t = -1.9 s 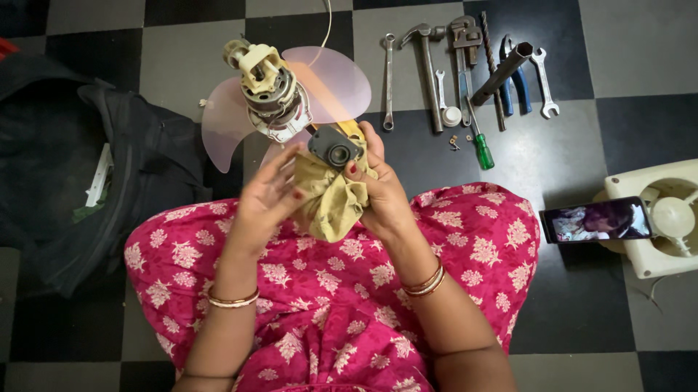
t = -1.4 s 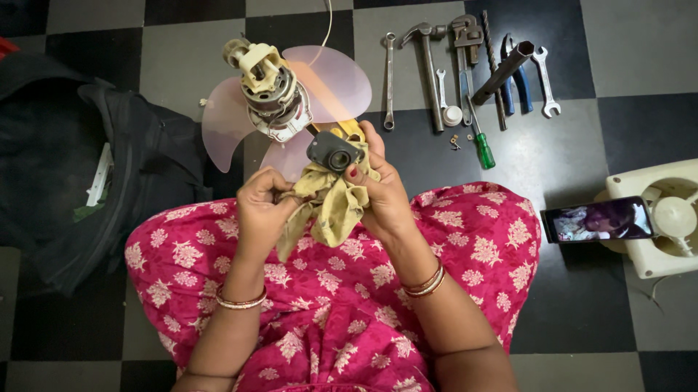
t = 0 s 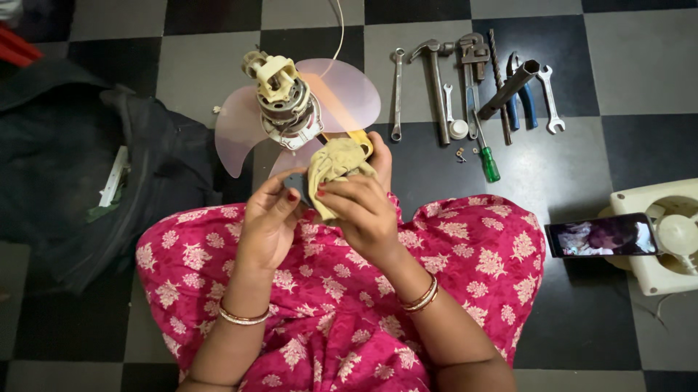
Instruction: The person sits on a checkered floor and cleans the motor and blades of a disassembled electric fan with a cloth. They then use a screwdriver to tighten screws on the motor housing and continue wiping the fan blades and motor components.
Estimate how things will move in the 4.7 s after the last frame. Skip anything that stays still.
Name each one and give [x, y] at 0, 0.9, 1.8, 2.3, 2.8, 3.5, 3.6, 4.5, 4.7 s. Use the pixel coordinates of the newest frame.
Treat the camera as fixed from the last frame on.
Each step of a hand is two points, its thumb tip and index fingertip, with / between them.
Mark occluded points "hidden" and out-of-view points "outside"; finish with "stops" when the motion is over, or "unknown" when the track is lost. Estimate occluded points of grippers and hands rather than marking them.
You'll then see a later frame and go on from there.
dark gearbox cover plate: [298, 186] hidden [272, 184] [269, 171] [273, 115] [279, 40] [278, 39] [276, 34] [275, 33]
yellow cleaning cloth: [338, 169] [308, 179] [342, 192] [421, 190] [294, 96] [301, 96] [305, 86] [291, 95] [298, 92]
left hand: [293, 190]/[300, 168] [280, 197]/[278, 173] [262, 191]/[269, 167] [249, 170]/[262, 146] outside [302, 46]/[272, 29] [301, 46]/[272, 29] [297, 40]/[268, 25] [294, 37]/[266, 23]
right hand: [329, 208]/[323, 195] [307, 219]/[281, 186] [362, 227]/[336, 215] [388, 201]/[390, 193] [283, 108]/[276, 87] [297, 124]/[282, 96] [297, 111]/[284, 86] [297, 87]/[300, 72] [277, 101]/[281, 75]

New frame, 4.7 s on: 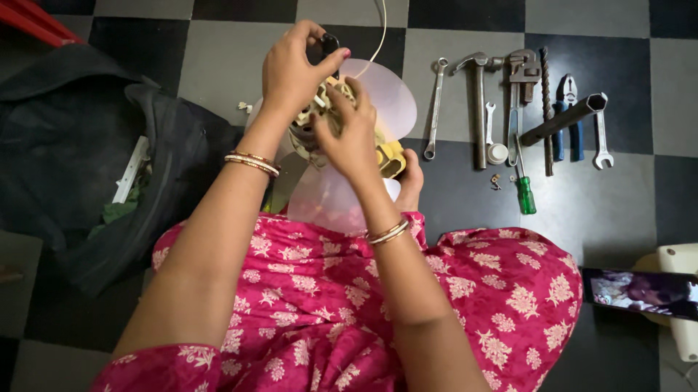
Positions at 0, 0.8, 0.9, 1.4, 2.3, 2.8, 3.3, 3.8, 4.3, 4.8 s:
dark gearbox cover plate: [326, 48] [326, 50] [327, 51] [326, 52] [319, 49] [322, 52] [322, 59] [321, 63] [324, 59] [323, 54]
yellow cleaning cloth: [344, 109] [347, 144] [357, 135] [354, 144] [337, 131] [324, 122] [343, 145] [358, 147] [352, 126] [362, 147]
left hand: [346, 53]/[318, 37] [348, 56]/[320, 40] [348, 56]/[319, 40] [346, 57]/[317, 40] [339, 54]/[310, 38] [341, 58]/[313, 43] [341, 65]/[315, 51] [343, 67]/[317, 51] [343, 67]/[316, 51] [343, 63]/[317, 45]
right hand: [322, 117]/[329, 91] [323, 149]/[315, 127] [345, 144]/[337, 121] [323, 155]/[309, 132] [323, 150]/[312, 123] [329, 133]/[325, 107] [299, 162]/[294, 151] [322, 167]/[306, 152] [356, 115]/[349, 91] [347, 178]/[329, 160]

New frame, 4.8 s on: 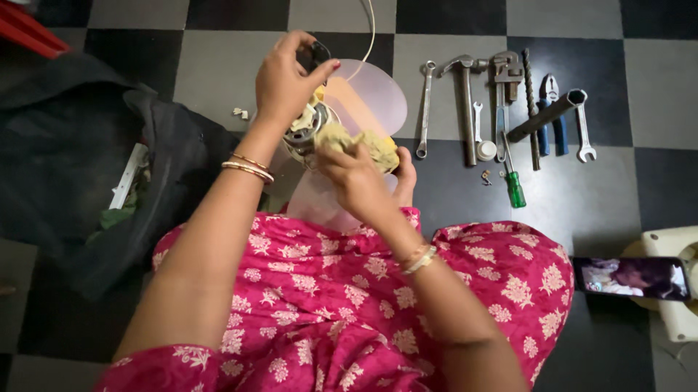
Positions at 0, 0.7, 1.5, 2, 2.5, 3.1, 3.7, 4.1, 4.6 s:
dark gearbox cover plate: [314, 57] [270, 70] [319, 200] [332, 98] [323, 98] [352, 110] [325, 144] [331, 155] [341, 113]
yellow cleaning cloth: [354, 146] [422, 183] [458, 195] stops
fan motor assembly with pink blades: [318, 128] [318, 128] [318, 128] [318, 128] [325, 121] [331, 120] stops
left hand: [334, 65]/[308, 49] [284, 73]/[270, 55] [307, 190]/[331, 162] [295, 140]/[284, 112] [299, 142]/[292, 98] [298, 134]/[291, 105] [319, 164]/[292, 101] [329, 178]/[313, 125] [298, 145]/[271, 91]
right hand: [341, 177]/[322, 159] [429, 182]/[433, 179] [321, 225]/[332, 176] [316, 117]/[352, 85] [311, 115]/[343, 85] [337, 134]/[368, 85] [337, 162]/[331, 123] [329, 180]/[333, 140] [321, 133]/[356, 99]

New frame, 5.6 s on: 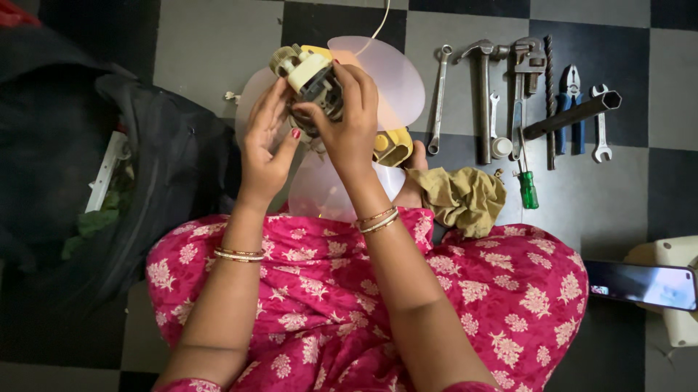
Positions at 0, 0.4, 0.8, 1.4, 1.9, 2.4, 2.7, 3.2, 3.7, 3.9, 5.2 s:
dark gearbox cover plate: [316, 85] [318, 86] [310, 87] [311, 83] [314, 86] [306, 84] [295, 74] [325, 66] [295, 89] [297, 97] [281, 103]
fan motor assembly with pink blades: [327, 115] [327, 116] [322, 119] [327, 119] [331, 124] [330, 121] [324, 112] [336, 125] [336, 150] [337, 153] [336, 157]
left hand: [297, 131]/[282, 81] [295, 128]/[284, 82] [302, 106]/[282, 71] [301, 93]/[290, 70] [313, 104]/[295, 71] [301, 110]/[245, 81] [305, 153]/[294, 151] [320, 183]/[305, 187] [315, 212]/[280, 205] [302, 188]/[274, 184] [284, 118]/[274, 100]
right hand: [300, 104]/[338, 65] [300, 104]/[337, 67] [307, 105]/[331, 71] [317, 94]/[330, 64] [330, 77]/[330, 66] [381, 135]/[380, 136] [380, 156]/[384, 154] [402, 170]/[395, 172] [399, 194]/[390, 195] [398, 198]/[389, 199] [536, 170]/[531, 165]

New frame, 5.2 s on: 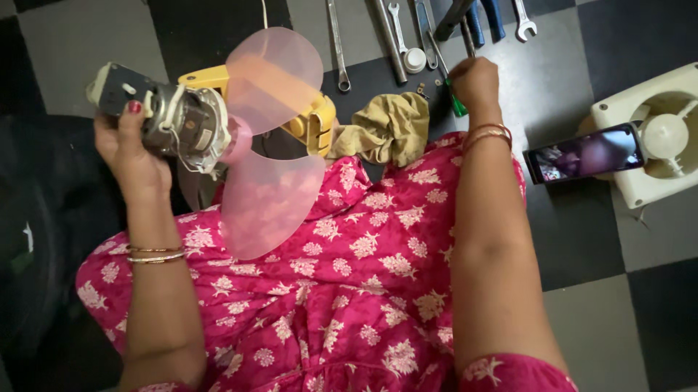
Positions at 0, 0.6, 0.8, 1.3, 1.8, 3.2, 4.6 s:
dark gearbox cover plate: [125, 91] [119, 88] [120, 89] [126, 89] [127, 92] [126, 97] [156, 91]
yellow cleaning cloth: [387, 128] [348, 138] [352, 142] [368, 145] stops
fan motor assembly with pink blades: [213, 133] [213, 130] [214, 131] [216, 130] [223, 131] [224, 136] [221, 89]
left hand: [135, 107]/[119, 90] [125, 102]/[110, 86] [127, 106]/[112, 88] [136, 105]/[119, 88] [143, 108]/[118, 89] [154, 111]/[125, 83] [179, 103]/[141, 68]
right hand: [457, 78]/[451, 74] [369, 163]/[367, 153] [364, 159]/[365, 153] [349, 102]/[358, 116] [423, 88]/[434, 83] [339, 112]/[341, 108] [273, 130]/[270, 124]

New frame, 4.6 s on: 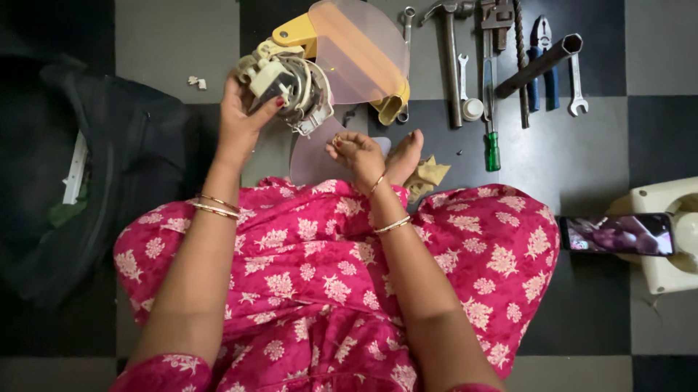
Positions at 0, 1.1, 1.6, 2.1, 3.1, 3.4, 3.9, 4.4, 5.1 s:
green-handled screwdriver: [492, 136] [492, 136] [492, 136] [492, 136] [518, 117] [535, 133] stops
small brass fitting: hidden [298, 132] [296, 136] [302, 138] [318, 147] [319, 149] [317, 150] [325, 154] [335, 163]
small metal screw: hidden [304, 131] [312, 125] [370, 130] [472, 138] stops
left hand: [279, 102]/[256, 64] [287, 142]/[287, 131] [294, 145]/[290, 130] [300, 148]/[300, 131] [311, 156]/[311, 138] [312, 158]/[312, 140] [313, 158]/[313, 139] [319, 163]/[321, 144] [328, 171]/[332, 154]
right hand: [340, 142]/[338, 136] [317, 144]/[310, 127] [324, 138]/[320, 125] [424, 103]/[422, 94] [511, 132]/[510, 127] [489, 129]/[488, 125] [476, 139]/[478, 139] [370, 169]/[365, 163] [347, 174]/[343, 162]

